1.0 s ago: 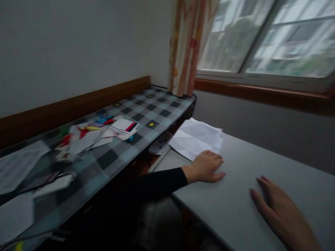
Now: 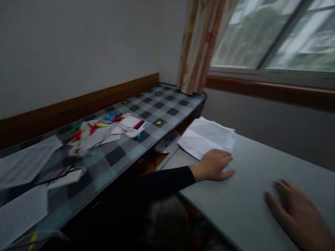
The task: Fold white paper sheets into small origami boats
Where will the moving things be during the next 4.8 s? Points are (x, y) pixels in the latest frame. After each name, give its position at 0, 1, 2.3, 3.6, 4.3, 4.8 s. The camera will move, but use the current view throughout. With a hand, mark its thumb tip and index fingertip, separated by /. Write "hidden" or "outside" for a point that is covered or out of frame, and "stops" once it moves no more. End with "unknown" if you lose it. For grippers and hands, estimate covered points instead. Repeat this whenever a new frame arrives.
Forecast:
creased white paper sheet: (206, 138) (206, 138) (203, 140) (216, 148) (250, 174) (251, 178)
left hand: (236, 172)/(234, 163) (226, 183)/(228, 163) (196, 132)/(187, 121) (206, 134)/(202, 128) (225, 156)/(227, 153) (215, 162)/(227, 165)

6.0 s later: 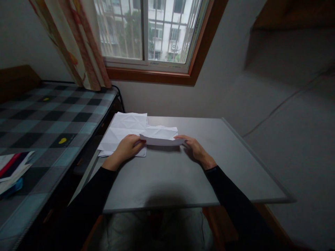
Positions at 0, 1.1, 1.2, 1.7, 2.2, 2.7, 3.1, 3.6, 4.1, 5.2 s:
creased white paper sheet: (161, 137) (159, 139) (159, 139) (159, 140) (160, 139) (160, 142) (159, 142) (161, 142) (161, 147) (166, 150)
left hand: (144, 142)/(144, 146) (151, 150)/(153, 142) (151, 150)/(153, 142) (150, 150)/(152, 146) (144, 146)/(152, 143) (152, 149)/(151, 150) (155, 150)/(151, 144) (155, 150)/(153, 146) (150, 146)/(153, 143) (155, 150)/(155, 139)
right hand: (184, 140)/(175, 139) (168, 146)/(164, 138) (168, 146)/(165, 140) (167, 153)/(165, 141) (170, 149)/(166, 142) (172, 145)/(169, 146) (170, 150)/(165, 148) (168, 151)/(162, 150) (168, 150)/(165, 147) (177, 139)/(176, 138)

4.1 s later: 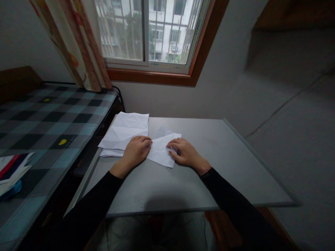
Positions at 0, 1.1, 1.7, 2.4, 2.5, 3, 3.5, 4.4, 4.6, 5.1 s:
left hand: (150, 147)/(154, 144) (156, 152)/(156, 141) (149, 144)/(150, 135) (163, 156)/(163, 147) (162, 156)/(163, 146) (157, 151)/(156, 138) (155, 149)/(156, 132) (161, 160)/(164, 145) stops
right hand: (169, 152)/(166, 149) (178, 141)/(177, 140) (177, 143)/(178, 144) (179, 145)/(171, 142) (177, 146)/(168, 142) (174, 150)/(166, 144) (175, 151)/(166, 144) (169, 152)/(162, 140) (167, 150)/(161, 138) (169, 160)/(164, 145)

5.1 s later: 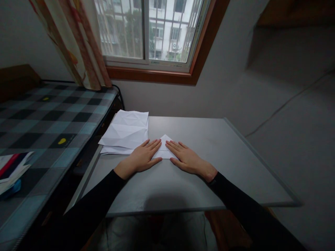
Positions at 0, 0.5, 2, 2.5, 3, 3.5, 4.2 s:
left hand: (161, 159)/(162, 143) (161, 160)/(163, 144) (157, 148)/(155, 150) (154, 146)/(157, 145) (157, 150)/(157, 148) (157, 150)/(158, 147) (157, 147)/(157, 147)
right hand: (170, 160)/(164, 144) (166, 160)/(164, 139) (174, 148)/(173, 149) (175, 146)/(169, 144) (174, 147)/(167, 143) (173, 150)/(169, 146) (174, 148)/(169, 145)

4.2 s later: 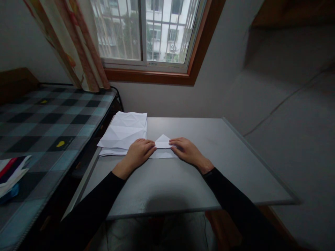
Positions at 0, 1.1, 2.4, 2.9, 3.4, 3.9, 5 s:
creased white paper sheet: (163, 146) (165, 146) (165, 150) (166, 151) (165, 155) (165, 155) (165, 152)
left hand: (156, 148)/(156, 148) (153, 150)/(156, 140) (150, 148)/(152, 138) (151, 148)/(154, 143) (155, 152)/(154, 151) (155, 152)/(156, 147) (154, 150)/(152, 148)
right hand: (172, 148)/(168, 145) (174, 149)/(173, 135) (173, 149)/(172, 139) (173, 149)/(171, 140) (173, 151)/(173, 152) (171, 154)/(169, 149) (174, 147)/(172, 142)

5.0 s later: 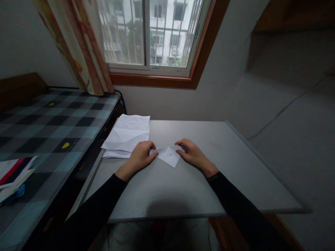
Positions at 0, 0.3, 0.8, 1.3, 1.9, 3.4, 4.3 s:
left hand: (157, 153)/(155, 151) (155, 150)/(156, 145) (153, 150)/(156, 143) (155, 149)/(154, 146) (157, 151)/(156, 151) (151, 147)/(152, 149) (153, 148)/(153, 149)
right hand: (177, 150)/(175, 145) (176, 150)/(173, 149) (171, 162)/(170, 147) (175, 148)/(174, 149) (175, 149)/(174, 148) (182, 156)/(179, 148) (183, 149)/(182, 150)

